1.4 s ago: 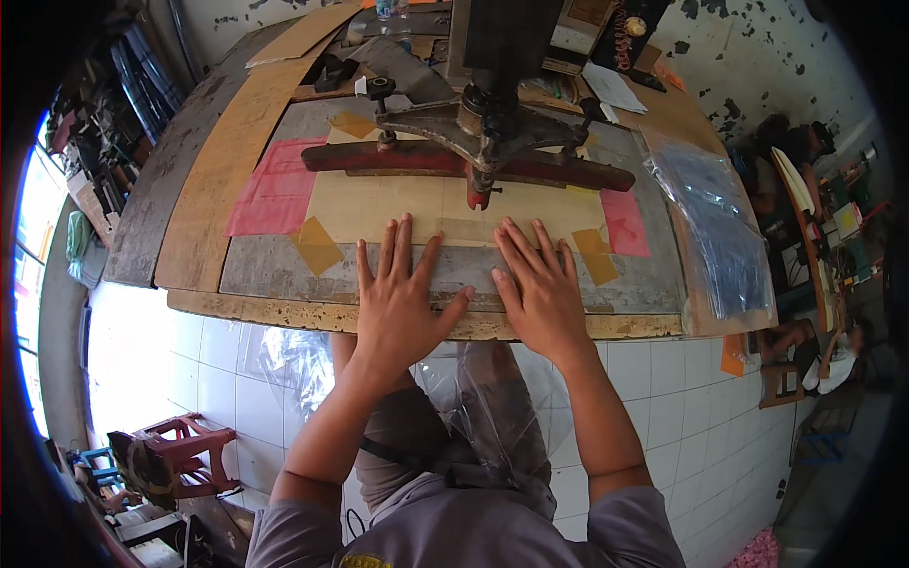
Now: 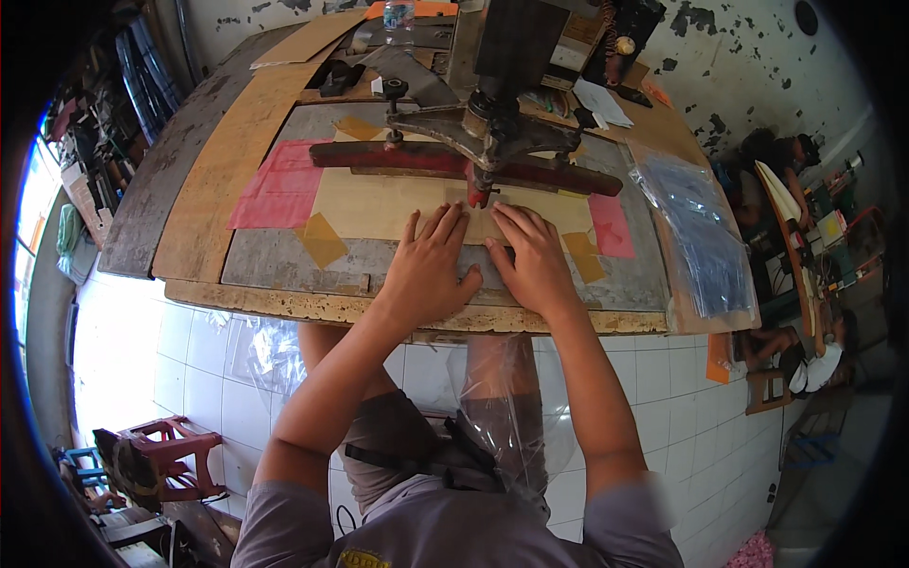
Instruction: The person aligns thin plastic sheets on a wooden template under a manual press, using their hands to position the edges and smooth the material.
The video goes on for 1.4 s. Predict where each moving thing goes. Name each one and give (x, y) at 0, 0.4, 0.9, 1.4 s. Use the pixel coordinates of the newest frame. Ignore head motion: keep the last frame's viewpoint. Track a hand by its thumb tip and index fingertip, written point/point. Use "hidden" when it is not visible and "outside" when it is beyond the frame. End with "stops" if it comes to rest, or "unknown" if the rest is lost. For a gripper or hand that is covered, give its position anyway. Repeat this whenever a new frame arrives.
left hand: (474, 268)/(461, 212) (468, 251)/(459, 197) stops

